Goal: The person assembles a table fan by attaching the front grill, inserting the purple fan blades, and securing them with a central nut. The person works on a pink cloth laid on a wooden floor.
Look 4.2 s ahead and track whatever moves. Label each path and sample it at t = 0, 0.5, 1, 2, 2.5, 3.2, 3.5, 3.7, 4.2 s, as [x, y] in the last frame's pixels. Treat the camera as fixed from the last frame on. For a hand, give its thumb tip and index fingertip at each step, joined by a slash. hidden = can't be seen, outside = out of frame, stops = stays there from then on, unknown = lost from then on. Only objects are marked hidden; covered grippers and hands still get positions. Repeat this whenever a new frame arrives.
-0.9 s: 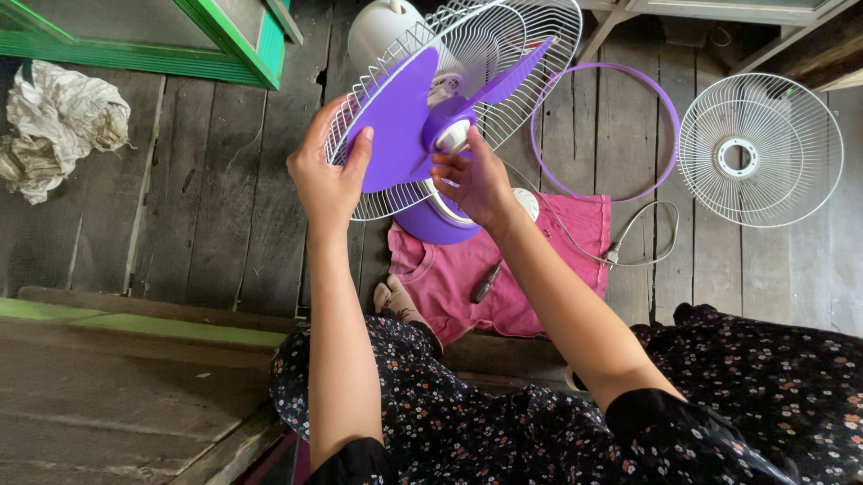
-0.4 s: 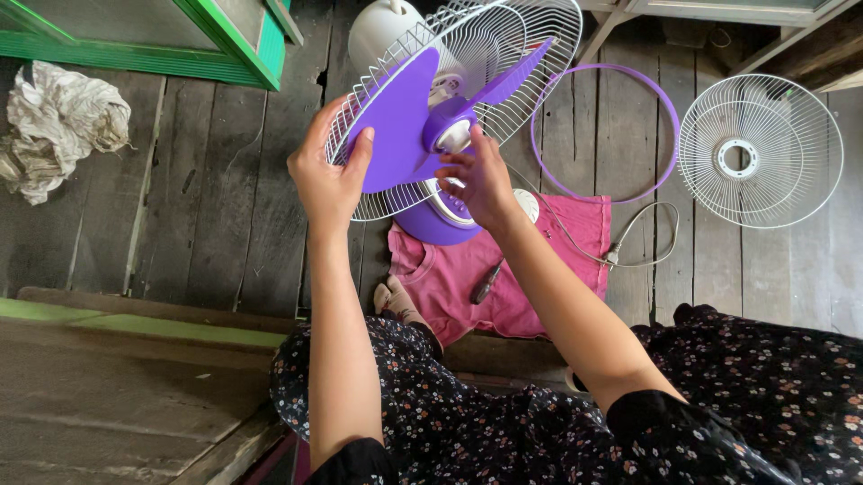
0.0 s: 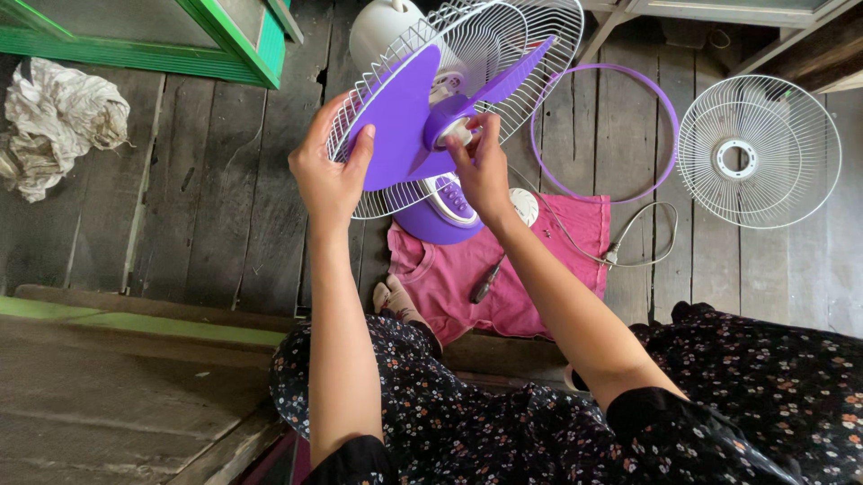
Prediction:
purple and white table fan: [434, 117] [435, 117] [436, 114] [436, 111] [437, 115] [437, 111] [439, 116] [438, 115] [464, 98]
left hand: [366, 126]/[348, 95] [366, 128]/[347, 95] [364, 122]/[348, 95] [355, 122]/[347, 104] [354, 125]/[347, 107] [360, 126]/[338, 100] [340, 134]/[332, 124] [327, 131]/[333, 130] [331, 66]/[335, 68]
right hand: [451, 137]/[469, 129] [457, 133]/[469, 134] [465, 126]/[462, 137] [448, 133]/[461, 138] [443, 143]/[462, 141] [460, 140]/[474, 132] [549, 75]/[578, 35] [569, 37]/[578, 36] [614, 75]/[616, 67]

